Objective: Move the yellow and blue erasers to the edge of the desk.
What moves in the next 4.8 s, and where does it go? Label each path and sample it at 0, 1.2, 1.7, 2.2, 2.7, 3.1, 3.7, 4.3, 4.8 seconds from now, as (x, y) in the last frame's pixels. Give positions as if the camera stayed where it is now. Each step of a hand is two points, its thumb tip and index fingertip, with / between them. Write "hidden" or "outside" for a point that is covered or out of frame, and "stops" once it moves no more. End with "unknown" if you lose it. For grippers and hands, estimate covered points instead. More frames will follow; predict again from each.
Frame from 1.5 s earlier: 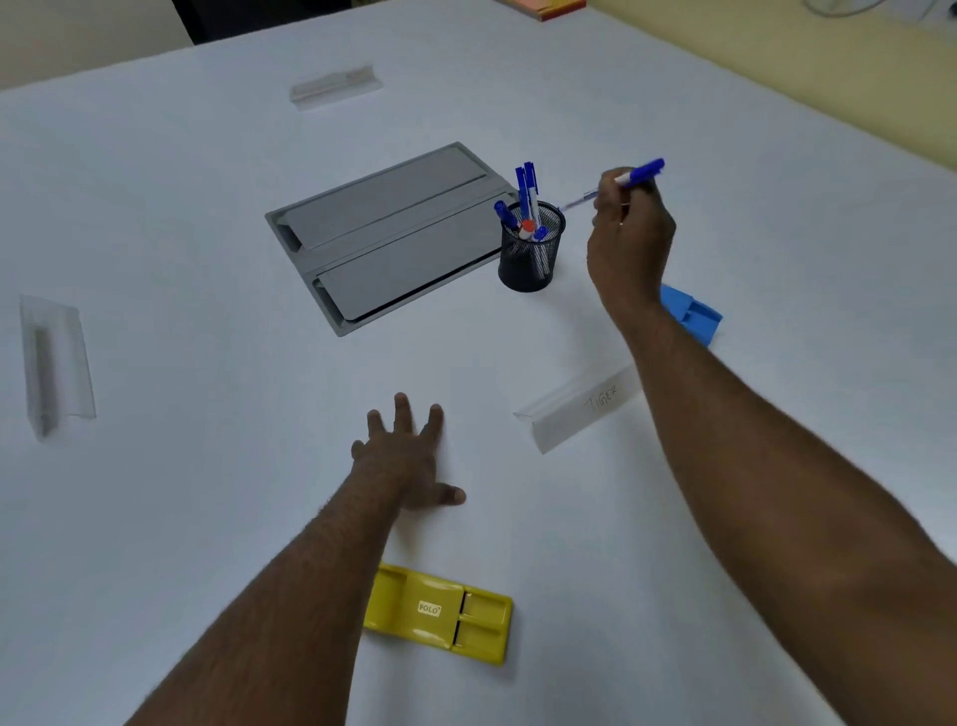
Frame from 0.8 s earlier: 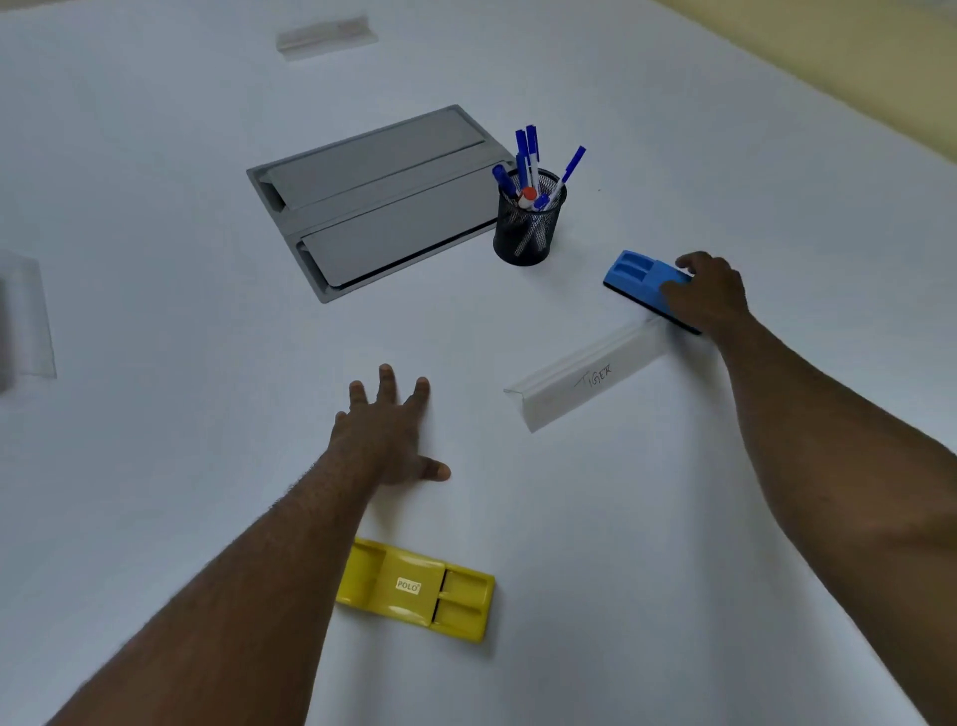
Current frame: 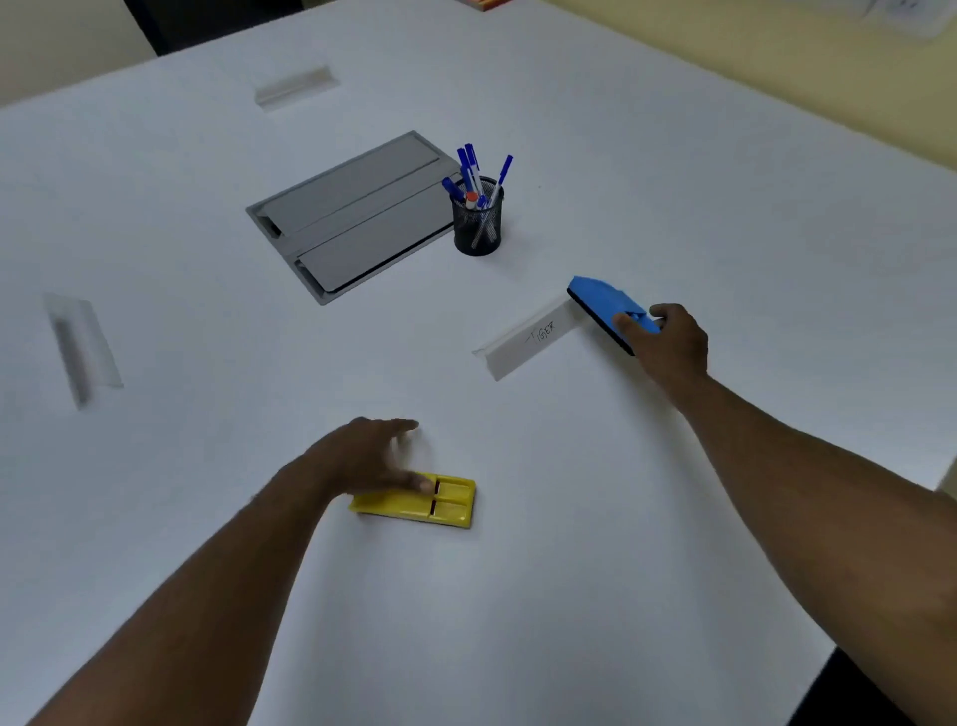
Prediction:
yellow eraser: (416, 498) outside hidden outside outside (926, 138) (799, 139) (773, 133) (775, 134)
blue eraser: (615, 311) outside hidden outside outside outside (843, 109) (806, 116) (806, 117)
left hand: (431, 484)/(415, 423) outside unknown
right hand: (618, 314)/(651, 313) outside unknown

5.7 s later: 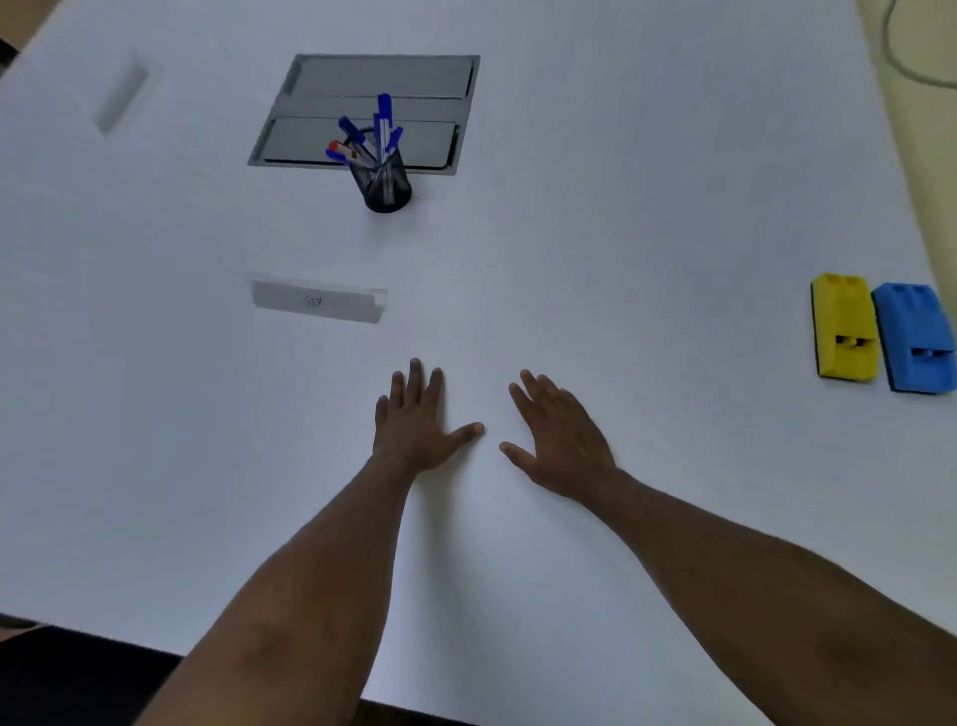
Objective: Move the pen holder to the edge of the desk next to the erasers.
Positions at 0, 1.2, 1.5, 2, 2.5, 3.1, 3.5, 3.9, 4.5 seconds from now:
blue-capped pen: (387, 153) (387, 153) (392, 151) (500, 191) (734, 396) outside outside outside outside
black mesh pen holder: (380, 175) (381, 177) (380, 176) (480, 208) (689, 381) (929, 472) (936, 467) stops
left hand: (482, 425)/(433, 368) (477, 435)/(427, 357) (476, 435)/(428, 359) (474, 431)/(423, 356) (482, 436)/(433, 367) (705, 533)/(714, 440) (707, 531)/(720, 441) (692, 545)/(700, 460) (655, 564)/(655, 470)
right hand: (507, 439)/(518, 383) (361, 189)/(402, 146) (354, 181)/(392, 147) (457, 219)/(502, 182) (661, 394)/(729, 362) (910, 472)/outside (921, 474)/outside (842, 565)/(904, 562) outside

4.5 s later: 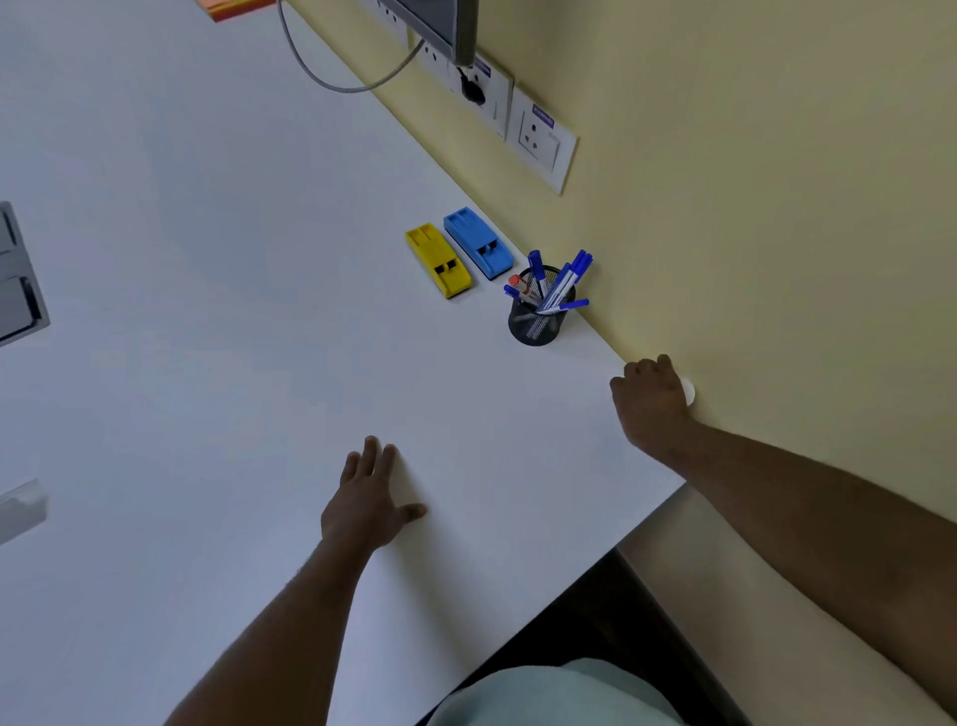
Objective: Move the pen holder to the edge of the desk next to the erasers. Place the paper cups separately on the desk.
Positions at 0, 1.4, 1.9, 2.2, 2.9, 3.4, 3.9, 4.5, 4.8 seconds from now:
white paper cup: hidden (249, 463) (163, 471) (93, 428) (105, 432) (112, 435) stops
white paper cup: hidden hidden hidden hidden hidden (68, 623) outside hidden hidden
white paper cup: (680, 392) (243, 505) (156, 549) (107, 591) (101, 595) (123, 619) outside hidden hidden
left hand: (424, 504)/(385, 439) (273, 511)/(183, 472) (168, 555)/(68, 538) (120, 586)/(32, 596) (104, 588)/(21, 601) (134, 615)/(22, 631) outside unknown
right hand: (634, 408)/(632, 384) (251, 480)/(250, 482) (131, 459)/(144, 471) (91, 441)/(88, 446) (79, 500)/(71, 477) (91, 601)/(95, 600) outside unknown

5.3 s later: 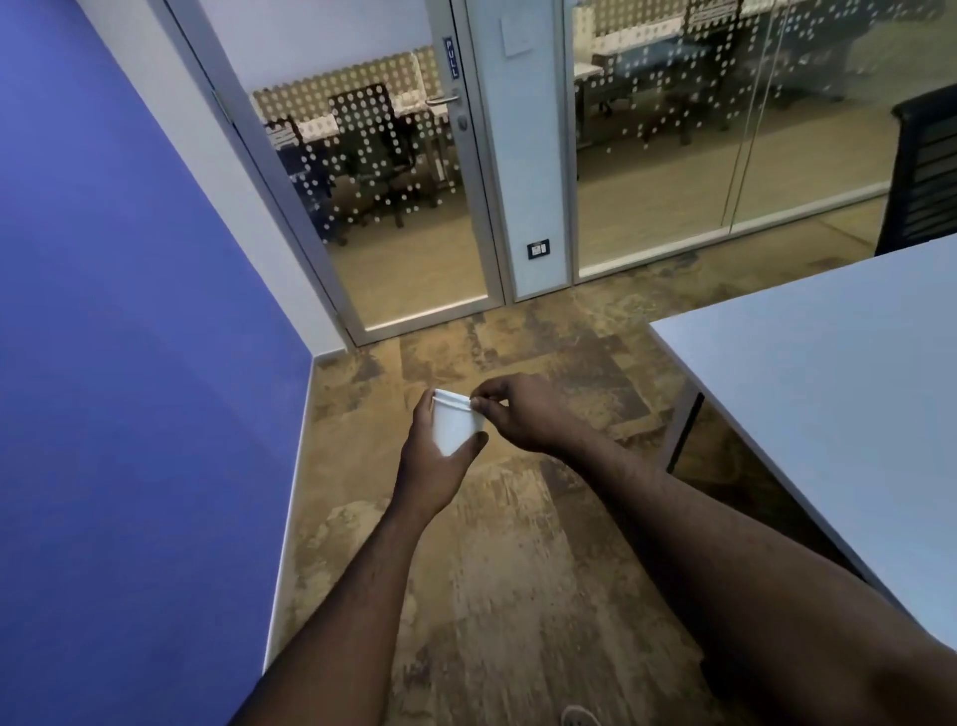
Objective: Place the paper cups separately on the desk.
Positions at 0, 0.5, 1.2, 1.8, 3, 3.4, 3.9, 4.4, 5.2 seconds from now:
white paper cup: (456, 398) (485, 290) (611, 196) (781, 168) outside outside outside stops
white paper cup: (455, 425) (481, 307) (597, 202) (758, 167) outside outside outside outside outside
left hand: (483, 426)/(432, 380) (497, 311)/(473, 285) (609, 207)/(610, 183) (763, 177)/(785, 152) outside outside outside outside outside
right hand: (477, 392)/(473, 395) (495, 280)/(493, 291) (613, 185)/(613, 192) (778, 148)/(782, 157) outside outside outside outside outside

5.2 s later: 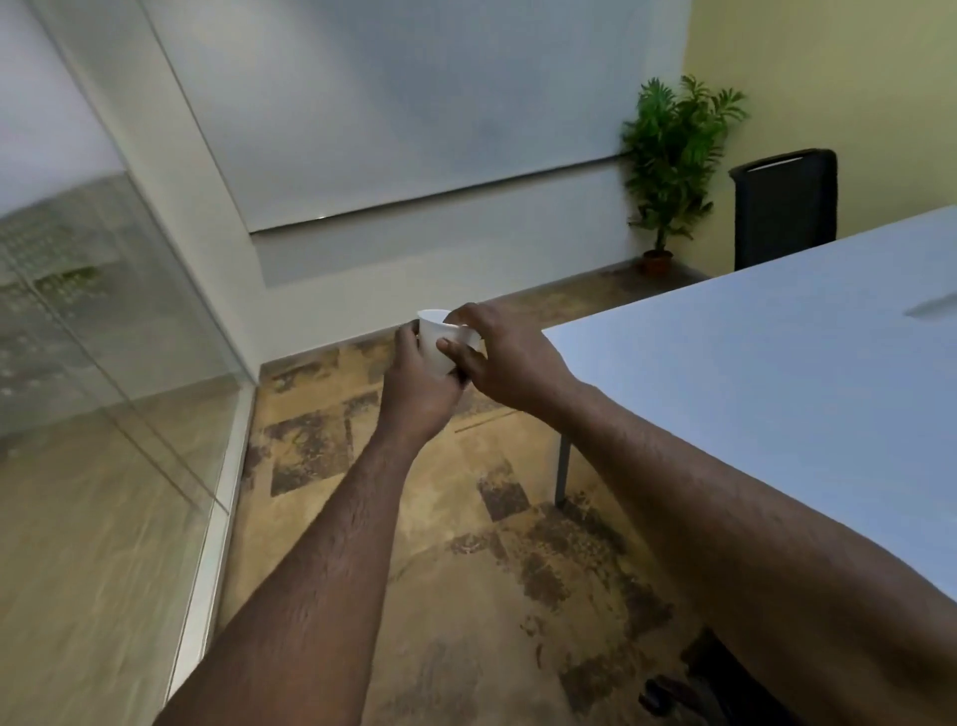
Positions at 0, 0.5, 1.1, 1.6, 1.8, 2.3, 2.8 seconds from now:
white paper cup: (440, 340) (403, 319) (449, 255) (524, 233) (557, 226) (657, 216) (780, 240)
left hand: (464, 361)/(424, 326) (419, 328)/(404, 318) (456, 268)/(451, 259) (529, 242)/(529, 234) (561, 231)/(563, 228) (650, 223)/(669, 218) (746, 260)/(769, 260)
right hand: (439, 341)/(444, 321) (401, 318)/(401, 305) (448, 254)/(453, 255) (528, 232)/(530, 233) (562, 226)/(564, 228) (653, 214)/(658, 216) (776, 241)/(784, 245)

